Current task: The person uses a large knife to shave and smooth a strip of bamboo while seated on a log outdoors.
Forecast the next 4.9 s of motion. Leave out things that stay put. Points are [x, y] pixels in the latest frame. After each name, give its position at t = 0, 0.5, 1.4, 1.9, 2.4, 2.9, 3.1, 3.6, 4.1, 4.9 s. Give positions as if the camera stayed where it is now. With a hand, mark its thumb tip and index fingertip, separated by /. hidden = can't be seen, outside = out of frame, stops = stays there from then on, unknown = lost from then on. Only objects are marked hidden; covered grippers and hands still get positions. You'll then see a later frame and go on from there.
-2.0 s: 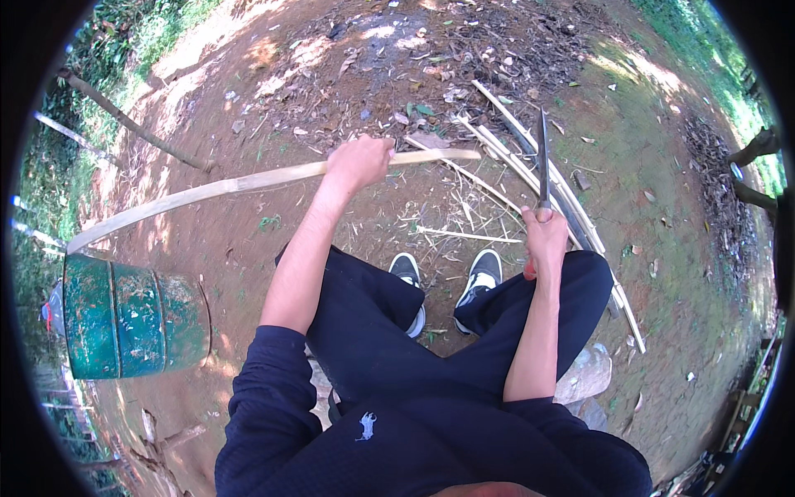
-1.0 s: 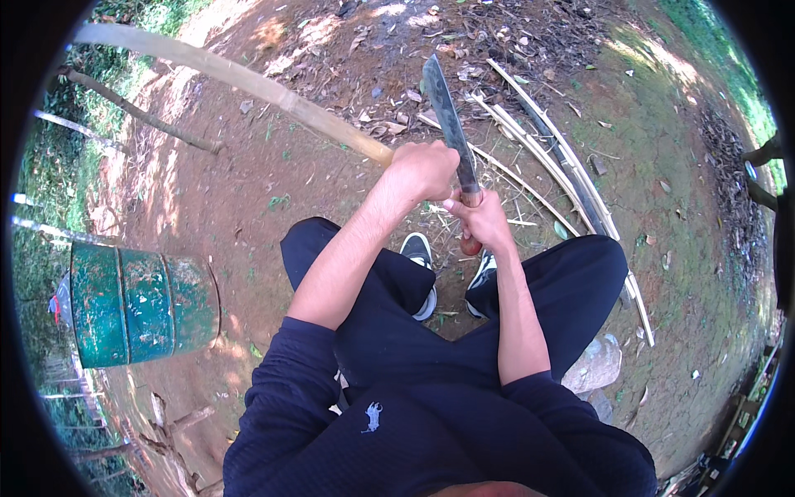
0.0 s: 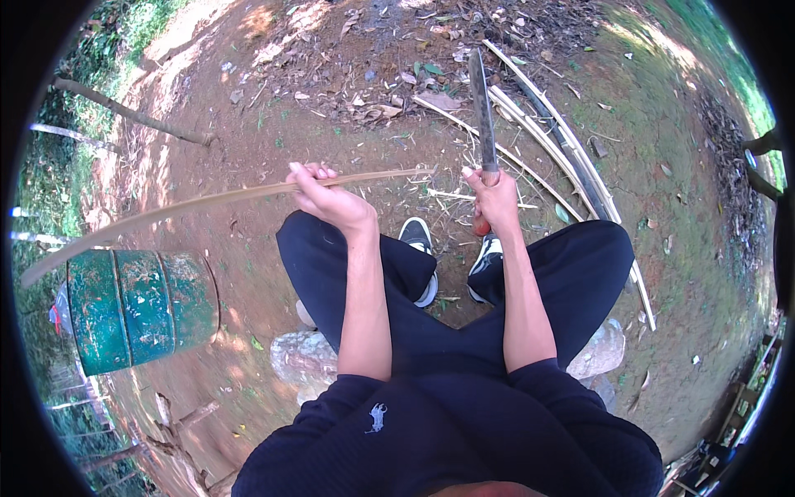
long flat bamboo strip: [280, 189] [280, 211] [319, 204] [330, 196] [330, 198] [334, 195] [335, 194] [307, 221] [281, 270] [281, 279]
large knife with reddish handle: [487, 143] [467, 168] [478, 145] [493, 148] [478, 147] [506, 146] [488, 146] [556, 145] [423, 181] [471, 171]
left hand: [290, 169]/[313, 178] [292, 176]/[308, 204] [267, 225]/[279, 244] [256, 227]/[265, 244] [230, 242]/[240, 259] [217, 258]/[228, 272] [222, 254]/[230, 267] [243, 270]/[247, 273] [255, 326]/[237, 313] [262, 333]/[238, 313]
right hand: [466, 172]/[473, 180] [458, 191]/[474, 208] [480, 180]/[484, 188] [493, 177]/[499, 186] [488, 177]/[491, 180] [507, 173]/[511, 180] [497, 178]/[501, 185] [531, 176]/[529, 190] [454, 213]/[463, 214] [486, 202]/[494, 206]

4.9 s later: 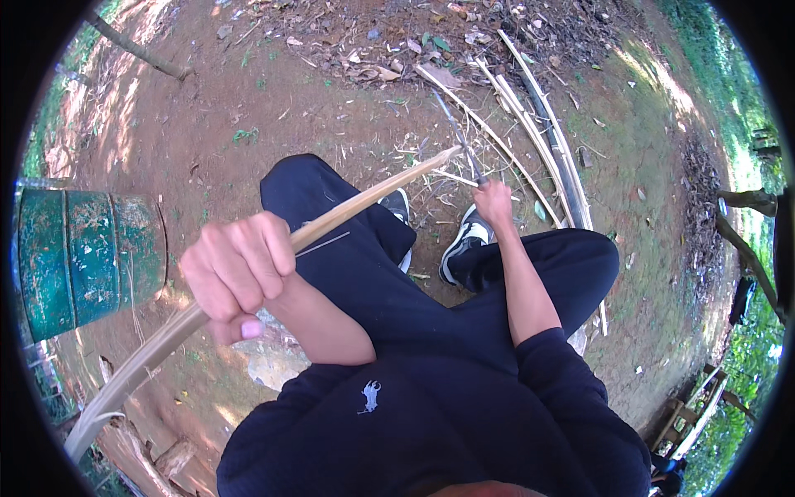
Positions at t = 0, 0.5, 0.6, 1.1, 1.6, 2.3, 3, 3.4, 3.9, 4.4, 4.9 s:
long flat bamboo strip: [288, 245] [287, 218] [286, 225] [284, 234] [280, 239] [295, 199] [341, 191] [299, 212] [301, 185] [350, 142] [347, 143]
large knife with reddish handle: [467, 152] [444, 152] [423, 149] [464, 150] [466, 144] [491, 126] [420, 155] [457, 160] [458, 158] [429, 134] [457, 124]
left hand: [262, 318]/[221, 287] [268, 284]/[233, 266] [262, 293]/[225, 273] [254, 306]/[219, 282] [238, 322]/[203, 289] [275, 242]/[259, 234] [342, 228]/[312, 220] [282, 263]/[253, 254] [302, 210]/[286, 210] [356, 116]/[370, 150] [355, 111]/[370, 127]
right hand: [477, 185]/[483, 191] [459, 187]/[467, 194] [451, 185]/[460, 192] [466, 186]/[476, 195] [472, 182]/[476, 190] [480, 173]/[484, 181] [446, 194]/[447, 199] [469, 194]/[472, 203] [463, 192]/[466, 199] [439, 187]/[442, 193] [453, 178]/[456, 188]

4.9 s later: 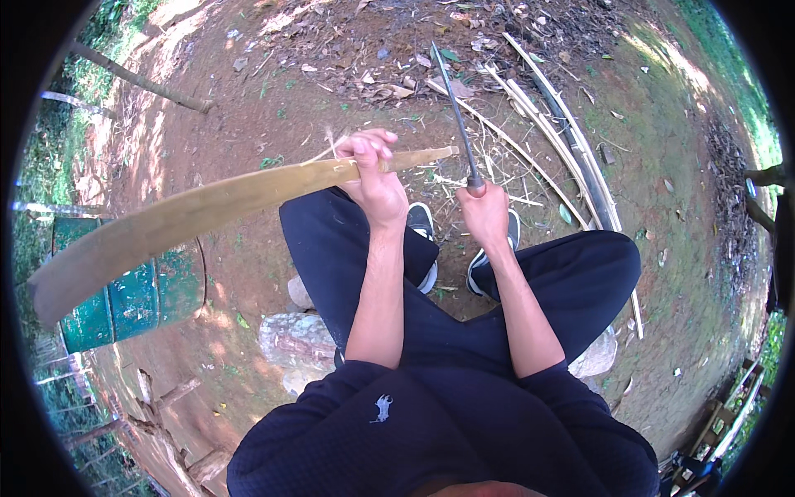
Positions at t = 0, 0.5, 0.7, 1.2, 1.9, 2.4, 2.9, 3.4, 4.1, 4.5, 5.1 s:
long flat bamboo strip: [348, 169] [349, 142] [339, 146] [314, 167] [385, 168] [417, 159] [409, 172] [402, 170] [400, 177] [396, 178] [403, 183]
large knife with reddish handle: [465, 137] [465, 135] [469, 135] [458, 135] [500, 124] [476, 131] [400, 156] [436, 149] [443, 183] [425, 155] [467, 158]
left hand: [351, 139]/[369, 152] [346, 142]/[374, 113] [276, 176]/[317, 107] [272, 201]/[242, 134] [285, 244]/[282, 226] [297, 172]/[344, 173] [316, 176]/[353, 199] [307, 174]/[338, 200] [313, 182]/[343, 193] [314, 183]/[346, 188] [316, 193]/[345, 201]
right hand: [466, 191]/[470, 200] [467, 189]/[473, 199] [468, 188]/[476, 200] [463, 191]/[469, 200] [489, 178]/[495, 189] [473, 183]/[478, 194] [431, 215]/[440, 219] [453, 203]/[459, 214] [436, 225]/[448, 231] [421, 226]/[431, 234] [481, 203]/[486, 205]

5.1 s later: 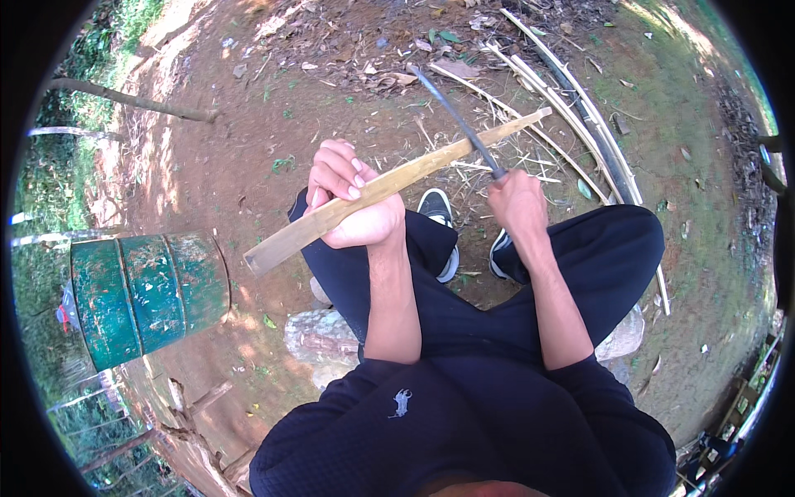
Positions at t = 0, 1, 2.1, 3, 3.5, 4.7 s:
large knife with reddish handle: [476, 140] [461, 143] [421, 159] [430, 156] [411, 163] [498, 140]
left hand: [318, 194]/[349, 199] [332, 194]/[357, 197] [322, 189]/[335, 195] [329, 186]/[354, 168] [317, 182]/[361, 196] [314, 178]/[339, 143]
right hand: [495, 186]/[500, 187] [490, 199]/[494, 201] [463, 204]/[469, 209] [467, 200]/[474, 208] [455, 206]/[461, 210] [501, 187]/[505, 198]

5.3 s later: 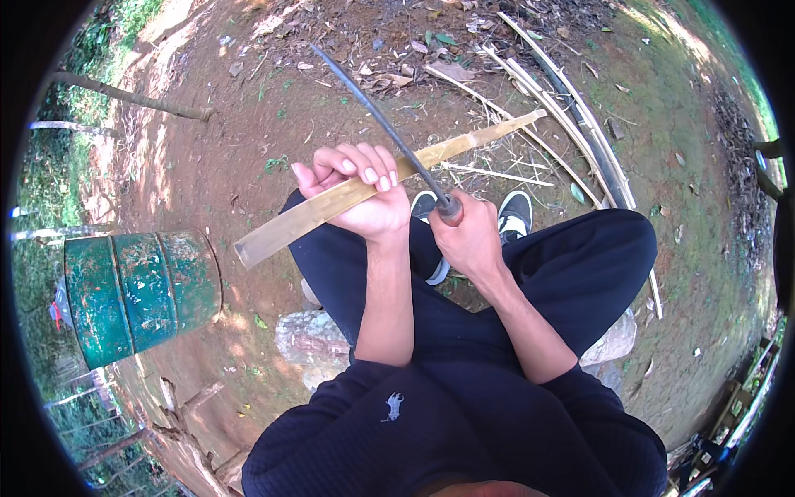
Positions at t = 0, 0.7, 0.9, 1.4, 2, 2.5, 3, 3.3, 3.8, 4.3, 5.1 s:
long flat bamboo strip: [401, 169] [403, 159] [403, 159] [412, 152] [410, 151] [414, 163] [428, 165] [439, 179] [435, 192] [423, 200] [432, 204]
large knife with reddish handle: [407, 153] [468, 146] [420, 159] [403, 156] [401, 154] [432, 143] [492, 139] [433, 160] [509, 148] [442, 180] [497, 167]
left hand: [300, 166]/[343, 173] [289, 165]/[324, 173] [283, 164]/[334, 168] [296, 168]/[347, 182] [301, 165]/[346, 182] [318, 167]/[352, 192] [356, 194]/[367, 211] [379, 231]/[374, 228] [371, 259]/[368, 238] [377, 266]/[369, 252] [392, 279]/[376, 253]
right hand: [445, 207]/[454, 215] [476, 191]/[477, 194] [461, 197]/[464, 201] [443, 198]/[454, 204] [444, 197]/[452, 197] [457, 194]/[462, 202] [501, 184]/[504, 193] [479, 210]/[487, 218] [522, 190]/[526, 196] [494, 219]/[498, 223] [536, 209]/[539, 217]

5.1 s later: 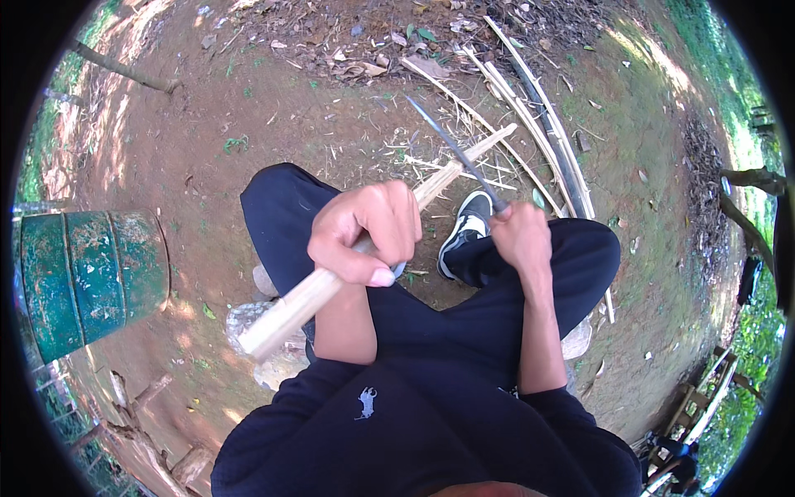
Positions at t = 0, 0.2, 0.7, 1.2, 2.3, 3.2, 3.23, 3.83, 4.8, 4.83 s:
long flat bamboo strip: [419, 199] [399, 178] [373, 144] [361, 105] [324, 104] [331, 103] [340, 109] [422, 113] [333, 157] [332, 157]
large knife with reddish handle: [470, 166] [461, 157] [508, 149] [492, 153] [495, 149] [567, 162] [568, 164] [615, 186] [466, 132] [450, 126]
left hand: [372, 277]/[352, 246] [333, 215]/[327, 221] [243, 168]/[291, 160] [265, 110]/[274, 104] [322, 105]/[302, 77] [414, 103]/[440, 92] [417, 112]/[440, 103] [517, 204]/[529, 172] [335, 126]/[340, 163] [337, 128]/[342, 163]
right hand: [506, 211]/[507, 220] [498, 205]/[499, 212] [503, 200]/[506, 215] [493, 203]/[495, 214] [495, 200]/[498, 213] [533, 172]/[514, 163] [535, 172]/[513, 160] [609, 158]/[588, 142] [469, 170]/[477, 181] [463, 173]/[471, 182]

